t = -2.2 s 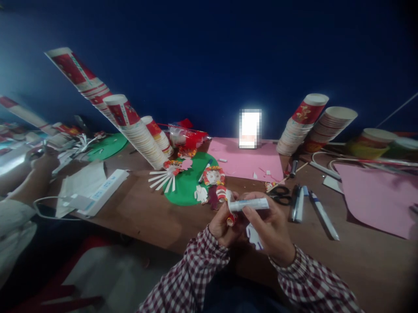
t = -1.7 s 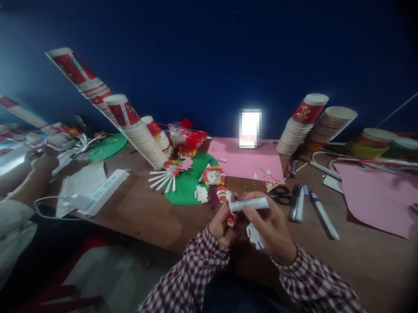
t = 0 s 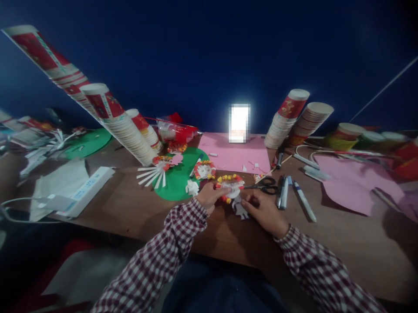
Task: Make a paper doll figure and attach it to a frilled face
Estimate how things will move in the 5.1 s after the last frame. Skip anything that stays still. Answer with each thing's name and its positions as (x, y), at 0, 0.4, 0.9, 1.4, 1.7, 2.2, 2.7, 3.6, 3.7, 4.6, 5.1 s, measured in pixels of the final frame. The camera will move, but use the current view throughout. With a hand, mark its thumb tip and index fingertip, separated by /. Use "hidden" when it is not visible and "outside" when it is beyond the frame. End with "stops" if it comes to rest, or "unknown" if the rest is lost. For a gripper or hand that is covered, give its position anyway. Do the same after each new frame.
paper face with red and yellow frill: (230, 187) (234, 187) (235, 186) (237, 187) (237, 187) (237, 187) (240, 187) (241, 186) (241, 186) (246, 168) (244, 166)
white paper doll body: (240, 208) (242, 208) (242, 208) (243, 208) (243, 208) (243, 208) (248, 211) (247, 211) (247, 211) (246, 189) (245, 186)
left hand: (235, 190)/(232, 186) (239, 189)/(233, 185) (240, 188)/(233, 184) (239, 189)/(235, 186) (239, 189)/(236, 185) (241, 189)/(239, 183) (244, 190)/(243, 184) (244, 189)/(242, 185) (244, 190)/(243, 184) (247, 175)/(231, 158) (245, 173)/(232, 159)
right hand: (242, 202)/(248, 204) (242, 201)/(242, 198) (242, 200)/(243, 198) (242, 200)/(243, 198) (242, 200)/(243, 199) (242, 199)/(242, 195) (242, 196)/(244, 188) (243, 196)/(245, 189) (243, 196)/(245, 189) (247, 175)/(250, 169) (245, 172)/(251, 165)

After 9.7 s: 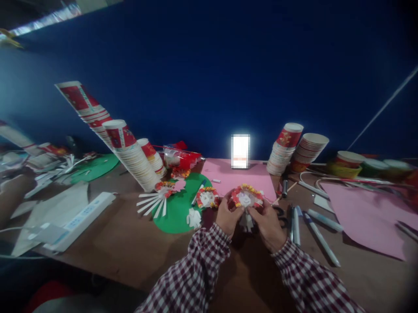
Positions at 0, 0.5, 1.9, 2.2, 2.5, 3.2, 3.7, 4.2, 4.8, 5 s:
paper face with red and yellow frill: (247, 198) (245, 199) (246, 199) (228, 189) (223, 178) (239, 185) (248, 191) stops
white paper doll body: (248, 222) (248, 222) (245, 223) (233, 218) (228, 206) (240, 208) (247, 214) stops
left hand: (247, 207)/(235, 191) (247, 208)/(236, 192) (245, 208)/(240, 189) (229, 201)/(230, 190) (223, 188)/(224, 183) (238, 195)/(233, 179) (248, 203)/(241, 182) (251, 204)/(243, 182) stops
right hand: (246, 205)/(250, 195) (246, 205)/(250, 196) (271, 191)/(256, 194) (253, 201)/(249, 198) (248, 205)/(245, 202) (253, 201)/(250, 196) stops

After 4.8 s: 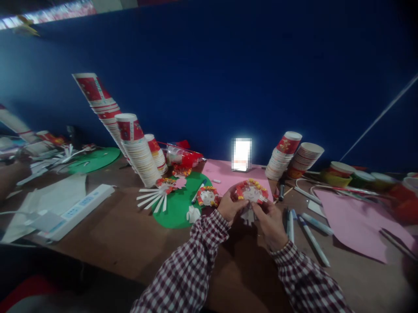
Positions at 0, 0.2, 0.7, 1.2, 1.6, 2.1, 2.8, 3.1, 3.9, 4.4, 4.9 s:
paper face with red and yellow frill: (250, 192) (251, 192) (257, 191) (238, 179) (216, 166) (224, 170) (228, 172) (228, 172) (230, 173) (232, 176) (234, 175)
white paper doll body: (249, 215) (249, 214) (254, 211) (238, 199) (221, 188) (227, 192) (229, 195) (228, 195) (230, 196) stops
left hand: (252, 202)/(244, 184) (252, 203)/(245, 184) (251, 202)/(244, 187) (234, 186)/(230, 184) (216, 176)/(214, 177) (221, 180)/(217, 180) (224, 181)/(220, 183) (224, 181)/(220, 182) (225, 181)/(221, 180) (228, 183)/(224, 175) (229, 183)/(226, 176)
right hand: (251, 201)/(251, 198) (251, 201)/(251, 196) (255, 198)/(255, 196) (259, 202)/(253, 197) (246, 209)/(245, 203) stops

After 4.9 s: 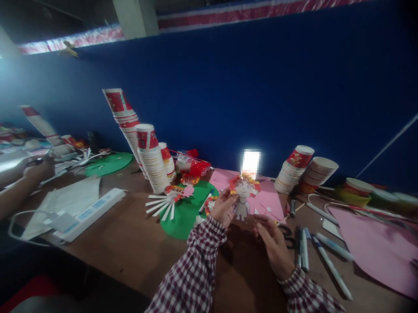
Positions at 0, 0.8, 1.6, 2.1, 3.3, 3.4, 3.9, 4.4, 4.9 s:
paper face with red and yellow frill: (244, 188) (246, 190) (263, 202) (265, 206) (265, 206) (265, 207) (259, 203) (266, 207) (265, 207)
white paper doll body: (242, 210) (244, 211) (258, 224) (261, 228) (263, 231) (263, 231) (260, 225) stops
left hand: (239, 195)/(235, 188) (241, 197)/(237, 189) (259, 211)/(252, 200) (262, 215)/(255, 203) (266, 218)/(257, 204) (266, 218)/(257, 205) (260, 212)/(252, 204) (264, 218)/(258, 207) (266, 220)/(259, 207)
right hand: (256, 222)/(254, 217) (257, 222)/(255, 217) (264, 215)/(262, 210) (267, 215)/(264, 211) (267, 215)/(264, 212) (267, 215)/(264, 212) (276, 222)/(278, 207) (268, 224)/(261, 209) (266, 223)/(261, 206)

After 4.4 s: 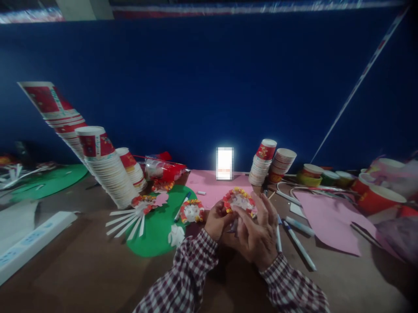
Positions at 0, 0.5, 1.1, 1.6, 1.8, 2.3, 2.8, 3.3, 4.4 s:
right hand: (242, 219)/(234, 205) (241, 218)/(234, 202) (239, 220)/(232, 207) (247, 216)/(244, 201) (247, 218)/(245, 202) (239, 211)/(237, 210) stops

